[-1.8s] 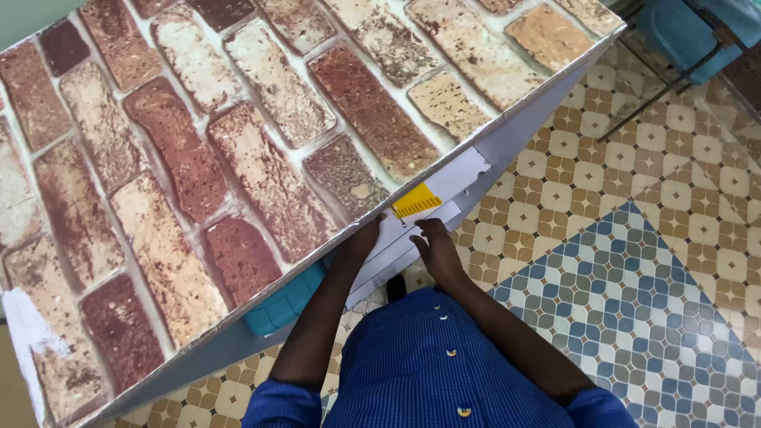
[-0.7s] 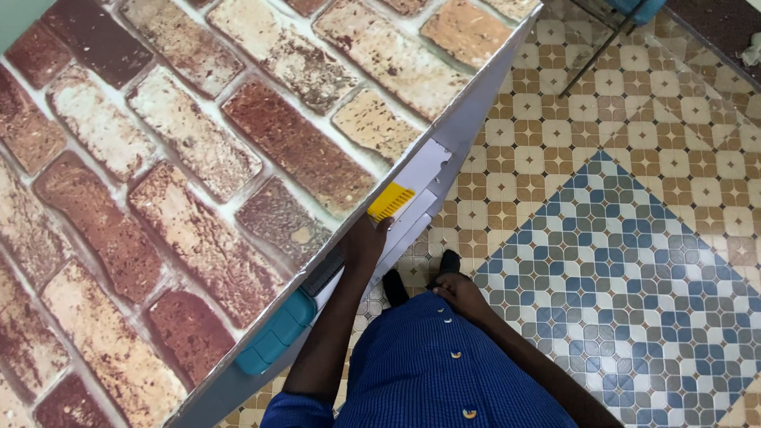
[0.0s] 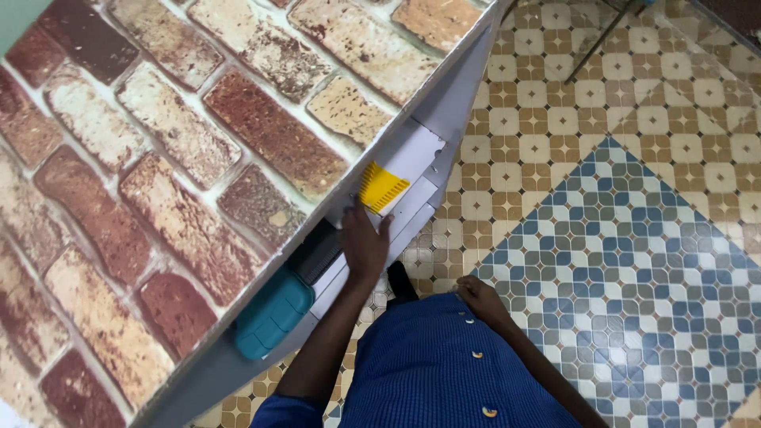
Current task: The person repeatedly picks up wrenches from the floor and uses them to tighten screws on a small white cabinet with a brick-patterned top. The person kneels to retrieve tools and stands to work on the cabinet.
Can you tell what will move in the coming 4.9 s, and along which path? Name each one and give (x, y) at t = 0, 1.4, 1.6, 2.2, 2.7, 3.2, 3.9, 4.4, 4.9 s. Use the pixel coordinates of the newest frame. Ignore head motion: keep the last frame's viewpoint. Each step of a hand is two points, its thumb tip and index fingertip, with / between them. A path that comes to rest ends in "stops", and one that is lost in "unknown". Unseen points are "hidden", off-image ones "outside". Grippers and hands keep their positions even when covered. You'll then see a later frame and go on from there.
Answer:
left hand: (393, 219)/(358, 199) outside outside outside outside outside outside outside outside
right hand: (459, 288)/(460, 281) outside outside outside outside outside outside outside outside

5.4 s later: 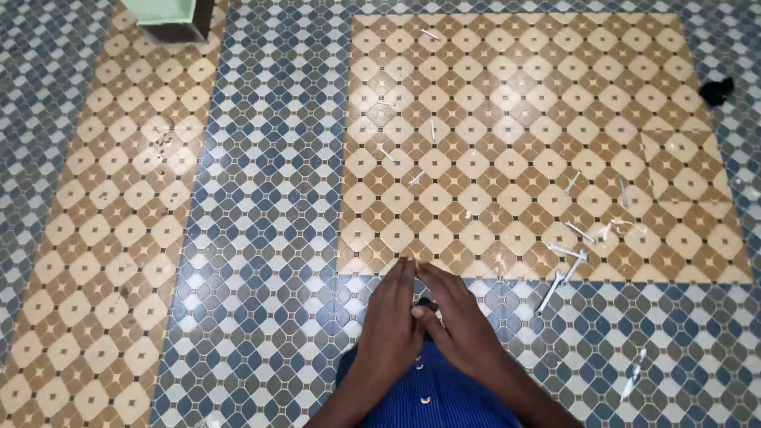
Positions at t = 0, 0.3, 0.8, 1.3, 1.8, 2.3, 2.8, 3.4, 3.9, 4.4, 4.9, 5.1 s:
left hand: (424, 307)/(406, 262) (416, 230)/(392, 188) (390, 109)/(373, 74) (354, 25)/outside outside outside outside (360, 70)/(363, 58) (381, 111)/(383, 99) (377, 114)/(378, 111) (384, 114)/(382, 117) (383, 91)/(383, 97)
right hand: (416, 309)/(422, 269) (409, 223)/(406, 189) (381, 105)/(386, 76) (351, 21)/outside outside outside outside (361, 68)/(367, 60) (384, 104)/(386, 98) (391, 116)/(393, 109) (381, 118)/(385, 120) (386, 95)/(386, 97)

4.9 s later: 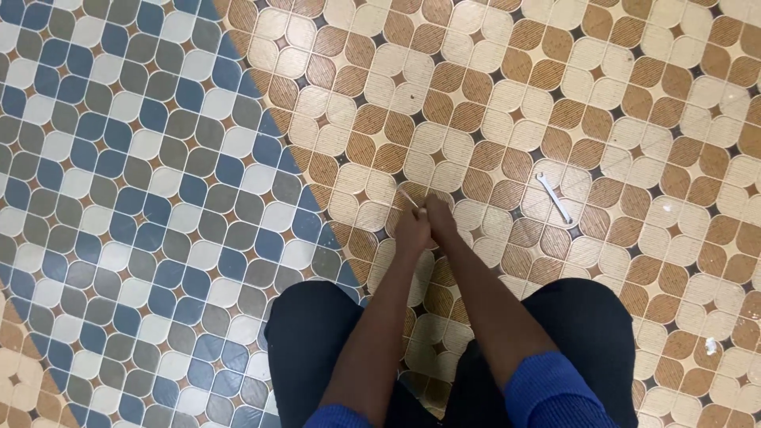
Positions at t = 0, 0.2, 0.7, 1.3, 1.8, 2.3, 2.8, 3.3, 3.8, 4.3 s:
small silver open-ended wrench: (409, 199) (404, 177) (293, 63) hidden hidden hidden hidden hidden hidden hidden
left hand: (423, 208)/(419, 211) (420, 184)/(418, 188) (485, 269)/(339, 135) unknown
right hand: (415, 211)/(424, 209) (421, 181)/(419, 180) (390, 196)/(393, 186) unknown

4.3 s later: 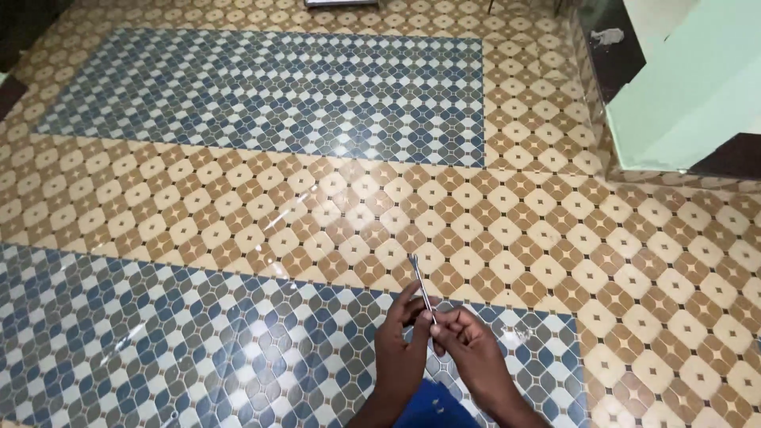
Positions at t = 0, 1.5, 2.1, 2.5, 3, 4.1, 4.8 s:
small silver open-ended wrench: (423, 289) outside outside outside outside outside outside
left hand: (427, 316)/(416, 287) outside outside outside outside outside outside
right hand: (436, 330)/(430, 326) outside/(331, 1) outside outside outside outside outside

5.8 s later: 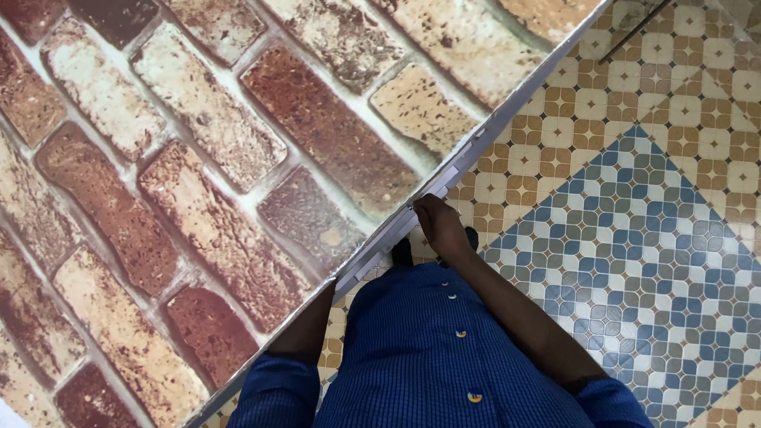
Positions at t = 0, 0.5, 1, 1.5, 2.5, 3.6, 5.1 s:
left hand: (358, 203)/(352, 197) (358, 206)/(352, 199) (360, 205)/(353, 197) (361, 201)/(354, 192) (386, 183)/(376, 168) (711, 377)/(717, 371) outside
right hand: (418, 209)/(416, 204) (419, 214)/(421, 211) (421, 217)/(419, 207) (422, 208)/(420, 204) (438, 217)/(441, 214) outside outside

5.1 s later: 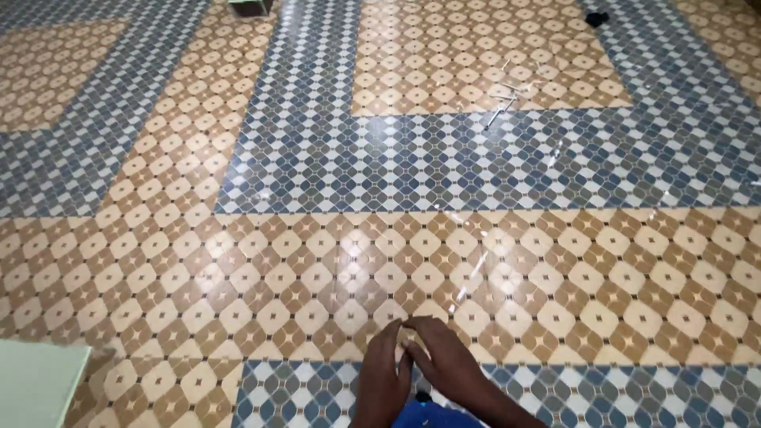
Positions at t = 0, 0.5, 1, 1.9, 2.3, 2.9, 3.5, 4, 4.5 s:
left hand: (407, 357)/(396, 325) (376, 227)/(368, 202) (363, 136)/(357, 116) (337, 29)/(328, 16) outside outside outside outside (377, 30)/(378, 26)
right hand: (410, 348)/(408, 327) (366, 210)/(368, 198) (365, 129)/(368, 121) (336, 16)/(339, 8) outside outside outside outside (379, 31)/(381, 31)

